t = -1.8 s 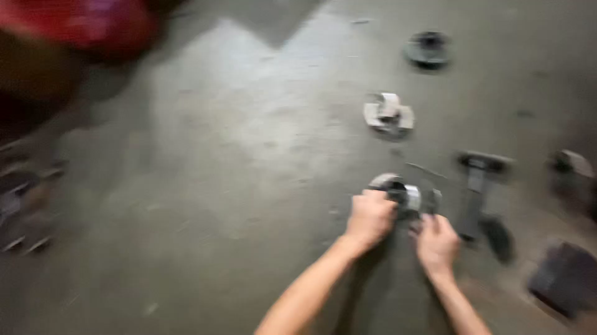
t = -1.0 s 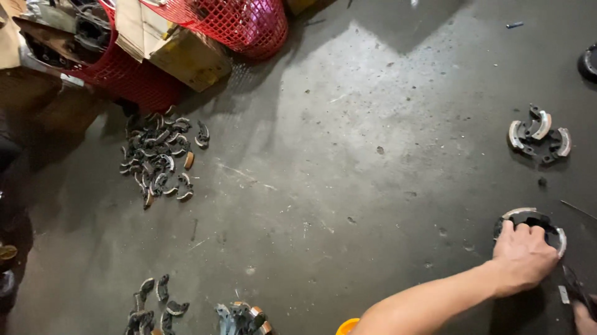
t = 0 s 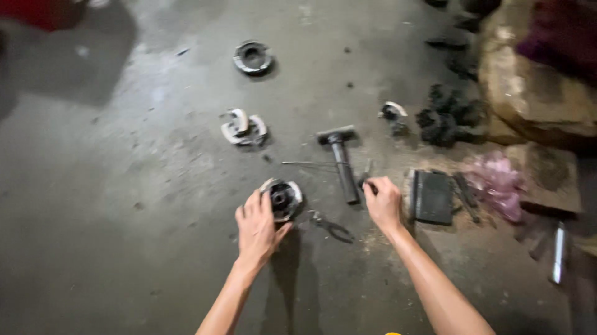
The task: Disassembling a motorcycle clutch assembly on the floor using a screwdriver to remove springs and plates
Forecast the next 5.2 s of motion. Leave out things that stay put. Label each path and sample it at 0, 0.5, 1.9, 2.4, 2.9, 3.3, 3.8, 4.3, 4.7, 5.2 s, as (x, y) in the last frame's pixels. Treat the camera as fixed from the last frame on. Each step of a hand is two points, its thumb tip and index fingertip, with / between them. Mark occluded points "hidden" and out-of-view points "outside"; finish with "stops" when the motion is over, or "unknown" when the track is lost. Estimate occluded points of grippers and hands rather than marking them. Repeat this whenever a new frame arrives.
clutch assembly with pale shoes: (281, 199) (292, 203) (292, 199) (295, 200) (291, 199) (292, 197) (292, 198) (292, 198) (291, 206) (291, 206)
pliers: (330, 227) (330, 227) (330, 223) (313, 213) (321, 211) (338, 210) (322, 211) (305, 213) (339, 199) (306, 207)
thin metal hook rod: (313, 163) (313, 179) hidden (337, 192) stops
left hand: (288, 227)/(267, 193) (299, 227)/(278, 199) (299, 214)/(296, 211) (298, 212)/(296, 205) (298, 219)/(298, 213) (299, 214)/(298, 213) (298, 213)/(298, 211) (299, 213)/(297, 213) (282, 186)/(285, 173) (272, 169)/(269, 160)
right hand: (365, 187)/(367, 184) (334, 188)/(330, 173) (335, 219)/(331, 222) (311, 219)/(309, 208) (316, 215)/(314, 204) (332, 218)/(338, 210) (320, 214)/(320, 225) (307, 219)/(312, 227) (333, 204)/(330, 206) (307, 216)/(304, 231)

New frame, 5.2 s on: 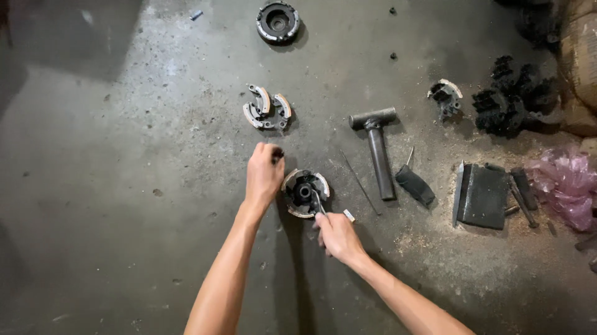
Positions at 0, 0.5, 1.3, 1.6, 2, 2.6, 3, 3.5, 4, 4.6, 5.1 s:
clutch assembly with pale shoes: (305, 193) (305, 193) (305, 193) (305, 193) (305, 193) (305, 193) (297, 203) (297, 190) (299, 188) (301, 188) (300, 195)
pliers: (320, 207) (353, 218) (324, 266) (320, 265) (318, 268) (326, 263) (317, 194) (336, 204) (332, 207) (322, 202) (352, 254)
small black rubber damper: (277, 154) (286, 206) (302, 251) (301, 254) (298, 256) (290, 239) (275, 239) (293, 205) (305, 203) hidden hidden
left hand: (282, 163)/(279, 153) (284, 206)/(282, 190) (304, 248)/(299, 228) (310, 257)/(307, 237) (309, 259)/(308, 241) (292, 236)/(288, 224) (279, 238)/(277, 233) (298, 204)/(296, 201) (306, 201)/(306, 202) (308, 202)/(307, 201) (308, 224)/(280, 182)
right hand: (321, 217)/(317, 233) (337, 210)/(332, 210) (324, 266)/(344, 278) (323, 268)/(343, 278) (317, 276)/(330, 282) (317, 266)/(320, 290) (314, 199)/(312, 198) (335, 210)/(327, 220) (328, 211)/(325, 222) (321, 207)/(323, 209) (349, 197)/(355, 196)

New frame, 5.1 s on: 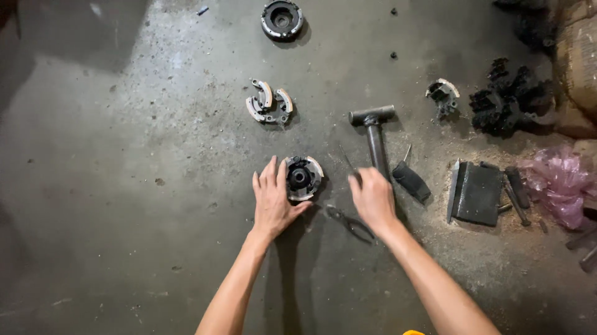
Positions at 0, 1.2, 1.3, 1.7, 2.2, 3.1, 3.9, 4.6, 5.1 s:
clutch assembly with pale shoes: (300, 178) (303, 191) (304, 193) (302, 191) (304, 191) (302, 198) (303, 207) (309, 183) (313, 185)
thin metal hook rod: (351, 166) (328, 189) (323, 188) (309, 189) (312, 193) hidden hidden (320, 180) (319, 185)
left hand: (309, 205)/(283, 162) (311, 216)/(289, 169) (313, 219)/(281, 174) (298, 201)/(281, 178) (299, 197)/(288, 183) (302, 198)/(294, 193) (312, 221)/(301, 180) (313, 204)/(291, 183) (309, 190)/(298, 176)
right hand: (350, 179)/(355, 178) (340, 199)/(336, 195) (334, 193)/(335, 192) (315, 187)/(322, 188) (320, 205)/(318, 204) (312, 200)/(316, 208) (338, 170)/(339, 169) (328, 178)/(333, 179) (327, 197)/(325, 194)

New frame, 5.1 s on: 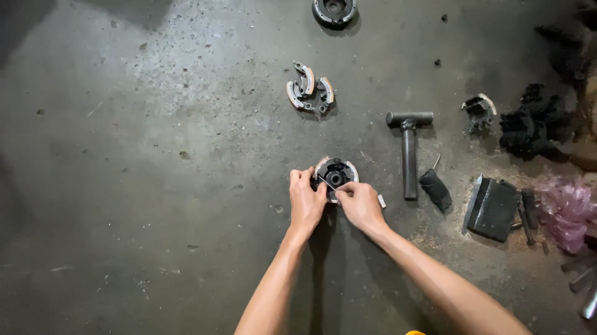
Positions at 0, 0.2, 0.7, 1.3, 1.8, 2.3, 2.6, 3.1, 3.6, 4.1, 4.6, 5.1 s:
clutch assembly with pale shoes: (335, 180) (335, 180) (333, 180) (327, 192) (341, 188) (343, 178) (344, 178) (345, 181) (344, 181) (343, 180) (337, 188) (338, 182)
thin metal hook rod: (328, 183) (327, 185) hidden hidden (368, 169) (406, 168) (345, 178) (339, 184) (340, 184) (357, 172) (376, 158) (396, 143)
left hand: (324, 185)/(315, 169) (323, 185)/(315, 171) (326, 185)/(317, 178) (320, 180)/(317, 181) (327, 216)/(344, 166) (340, 202)/(323, 179) (334, 198)/(327, 180) (332, 184)/(326, 167) (329, 183)/(325, 170) (333, 184)/(326, 176) (326, 174)/(324, 169) (323, 181)/(317, 175)
right hand: (340, 195)/(337, 192) (339, 194)/(335, 193) (339, 192)/(340, 194) (309, 170)/(317, 173) (378, 174)/(375, 173) (352, 174)/(359, 175) (355, 182)/(352, 183) (346, 195)/(341, 191) (347, 193)/(341, 191) (347, 195)/(348, 195) (318, 163)/(325, 165) (376, 181)/(381, 163)

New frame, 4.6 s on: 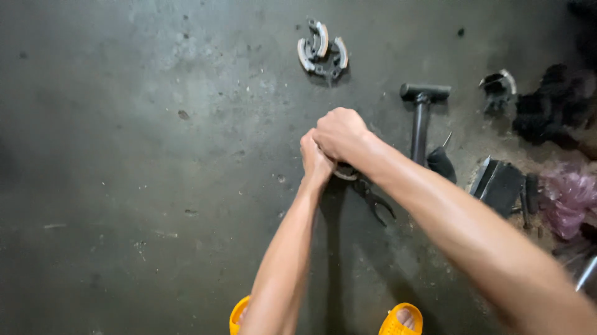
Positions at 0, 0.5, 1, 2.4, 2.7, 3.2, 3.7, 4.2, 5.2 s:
clutch assembly with pale shoes: (343, 166) (346, 159) (337, 143) (345, 140) (345, 139) (345, 134) (343, 137) (390, 52) (429, 37)
pliers: (375, 202) (375, 202) (370, 189) (394, 147) (386, 142) (395, 143) (382, 172) (372, 195) (372, 195)
thin metal hook rod: (382, 138) (402, 125) stops
left hand: (333, 149)/(331, 145) (329, 157)/(323, 150) (345, 161)/(322, 119) (354, 164)/(332, 121) (353, 164)/(334, 120) (351, 160)/(331, 116) (275, 141)/(276, 108) (264, 176)/(263, 112) (267, 151)/(265, 119)
right hand: (326, 138)/(333, 140) (386, 159)/(393, 141) (383, 202)/(386, 178) (393, 129)/(383, 130) (386, 126)/(375, 133) (395, 122)/(382, 122) (337, 160)/(367, 119) (366, 66)/(398, 37) (349, 59)/outside

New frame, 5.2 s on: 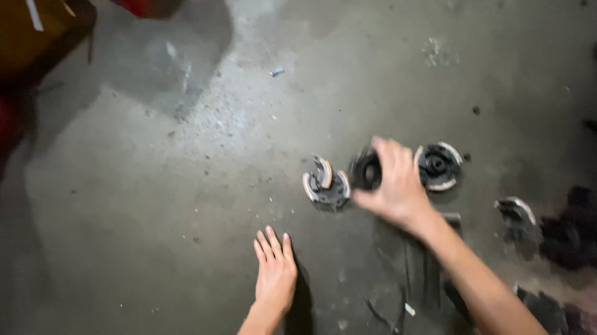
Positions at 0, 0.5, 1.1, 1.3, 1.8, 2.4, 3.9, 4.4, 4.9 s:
clutch assembly with dark cover plate: (373, 171) outside outside outside (359, 333) outside outside stops
screwdriver with thick black handle: (457, 298) (457, 298) (457, 298) (457, 298) (453, 306) (418, 330) (381, 325) (382, 325) (382, 320)
left hand: (284, 267)/(283, 236) (308, 289)/(303, 245) (315, 298)/(310, 261) (332, 291)/(328, 245) (342, 283)/(346, 232) (348, 307)/(338, 249) (350, 311)/(339, 264) stops
right hand: (358, 196)/(373, 143) (444, 305)/(456, 269) (426, 321)/(429, 306) (424, 312)/(427, 302) (446, 311)/(456, 281) (400, 317)/(402, 286) (375, 294)/(368, 286) stops

